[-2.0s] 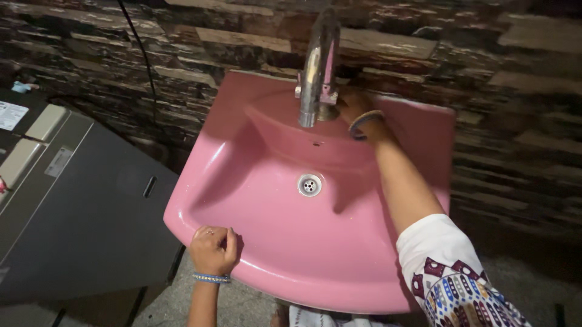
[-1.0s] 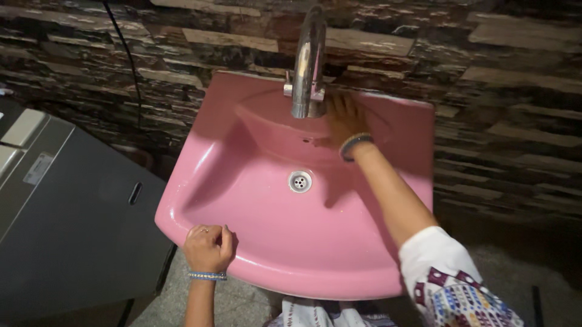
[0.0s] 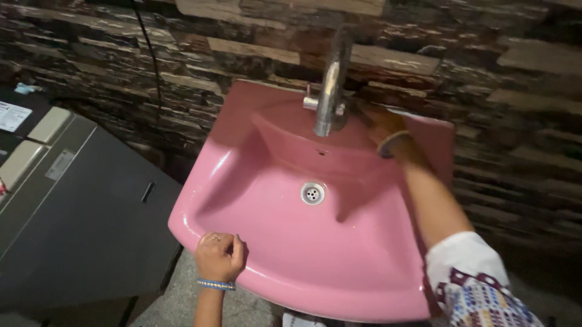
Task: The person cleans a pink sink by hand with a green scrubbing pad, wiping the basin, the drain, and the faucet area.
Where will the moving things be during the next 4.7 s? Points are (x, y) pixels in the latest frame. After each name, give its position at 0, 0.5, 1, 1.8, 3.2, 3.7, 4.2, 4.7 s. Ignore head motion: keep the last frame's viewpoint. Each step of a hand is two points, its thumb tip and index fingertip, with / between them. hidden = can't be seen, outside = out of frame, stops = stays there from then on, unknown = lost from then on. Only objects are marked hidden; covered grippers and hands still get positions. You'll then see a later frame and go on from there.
green scrubbing pad: (360, 108) (361, 112) (349, 141) (402, 132) (396, 134) (365, 115) (367, 114) (367, 108)
right hand: (363, 121)/(360, 110) (358, 115)/(354, 104) (352, 160)/(347, 138) (380, 154)/(399, 124) (408, 149)/(399, 129) (371, 127)/(366, 114) (371, 121)/(362, 105) (374, 120)/(364, 105)

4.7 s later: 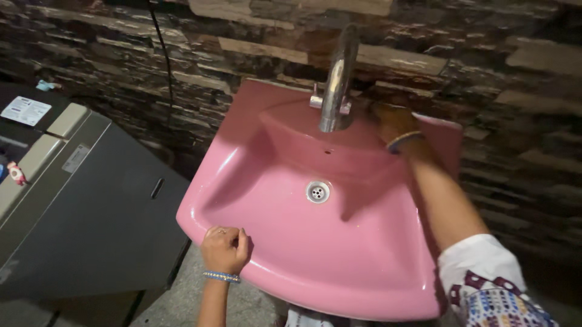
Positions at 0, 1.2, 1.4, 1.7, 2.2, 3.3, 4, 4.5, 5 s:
green scrubbing pad: (375, 110) (345, 131) (335, 133) (326, 136) (308, 123) (355, 132) (349, 126) (353, 120) (360, 122)
right hand: (381, 122)/(371, 107) (333, 144)/(334, 126) (325, 142)/(328, 128) (321, 156)/(321, 132) (298, 148)/(305, 120) (348, 145)/(347, 133) (354, 137)/(341, 122) (351, 131)/(348, 123) (355, 133)/(354, 120)

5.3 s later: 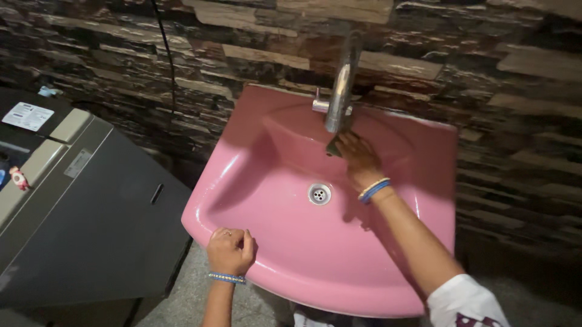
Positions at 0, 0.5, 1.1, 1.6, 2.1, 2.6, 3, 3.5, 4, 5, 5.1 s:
green scrubbing pad: (340, 144) (364, 120) (351, 123) (331, 137) (315, 120) (318, 118) (362, 134) (355, 141) (352, 144) (418, 153) (413, 164)
right hand: (351, 157)/(339, 140) (379, 131)/(360, 120) (351, 136)/(343, 121) (326, 148)/(321, 140) (306, 138)/(307, 122) (311, 130)/(314, 117) (351, 147)/(349, 131) (360, 157)/(345, 138) (334, 181)/(346, 139) (387, 186)/(411, 144) (388, 199)/(410, 155)

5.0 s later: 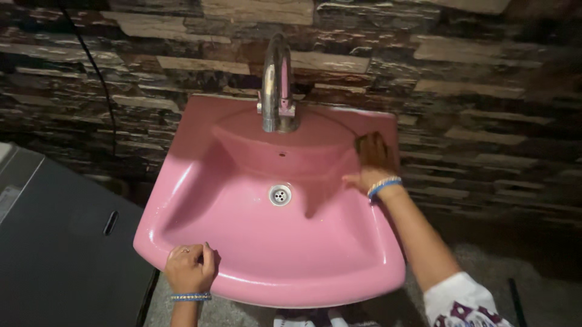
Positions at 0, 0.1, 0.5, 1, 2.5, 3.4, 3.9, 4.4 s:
green scrubbing pad: (367, 145) (364, 156) (365, 141) (364, 143) (339, 136) (311, 112) (341, 118) (332, 118)
right hand: (344, 181)/(360, 138) (347, 193)/(360, 148) (345, 172)/(356, 135) (343, 177)/(358, 137) (343, 152)/(329, 134) (319, 126)/(313, 114) (327, 121)/(330, 115) (327, 127)/(328, 115)

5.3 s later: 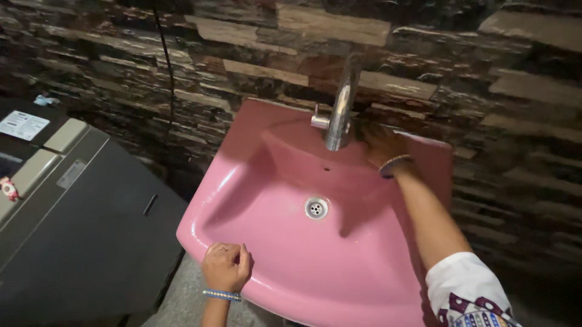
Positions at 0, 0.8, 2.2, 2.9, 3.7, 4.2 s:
green scrubbing pad: (365, 131) (358, 155) (361, 127) (360, 130) (395, 149) (424, 154)
right hand: (363, 144)/(362, 127) (344, 176)/(351, 150) (355, 135)/(353, 129) (358, 142)/(352, 129) (386, 157)/(382, 144) (392, 156)/(413, 142)

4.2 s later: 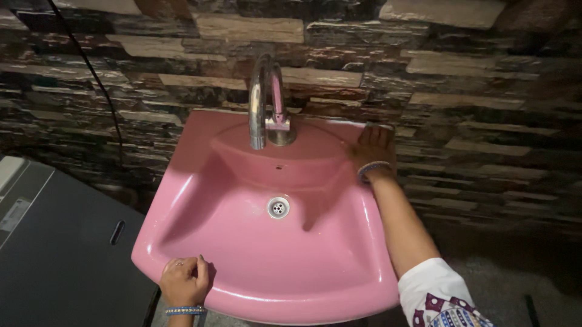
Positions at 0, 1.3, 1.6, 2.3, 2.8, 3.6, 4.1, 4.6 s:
green scrubbing pad: (375, 137) (351, 136) (339, 132) (334, 149) (308, 152) (309, 138) (308, 126) (305, 132)
right hand: (346, 143)/(364, 127) (331, 149)/(331, 128) (320, 145)/(328, 129) (329, 180)/(326, 149) (296, 179)/(296, 151) (297, 163)/(304, 133) (298, 140)/(296, 139) (297, 146)/(294, 140)

